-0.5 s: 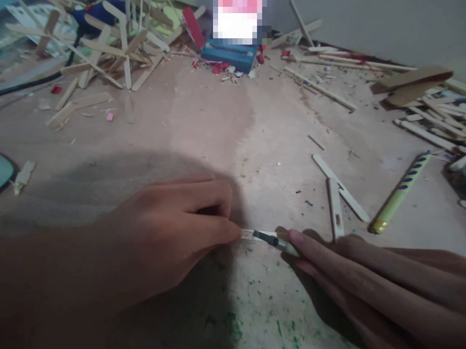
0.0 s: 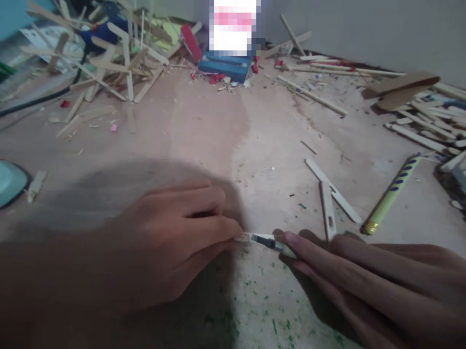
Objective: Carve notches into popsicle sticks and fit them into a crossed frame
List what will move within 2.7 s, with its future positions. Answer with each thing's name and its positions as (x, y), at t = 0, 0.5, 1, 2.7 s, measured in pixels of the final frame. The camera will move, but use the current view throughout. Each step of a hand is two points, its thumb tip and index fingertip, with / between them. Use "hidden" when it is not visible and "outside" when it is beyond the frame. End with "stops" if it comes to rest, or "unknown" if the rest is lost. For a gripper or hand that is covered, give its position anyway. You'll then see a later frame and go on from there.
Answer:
craft knife with pale handle: (281, 248) (289, 247) (300, 253) (310, 242)
popsicle stick with pencil-marked notch: (248, 237) (268, 241) (261, 241) (273, 241)
left hand: (234, 233)/(238, 242) (250, 238)/(266, 240) (254, 230)/(262, 228) (229, 227)/(240, 235)
right hand: (316, 271)/(286, 245) (324, 276)/(298, 244) (329, 271)/(299, 244) (343, 267)/(306, 242)

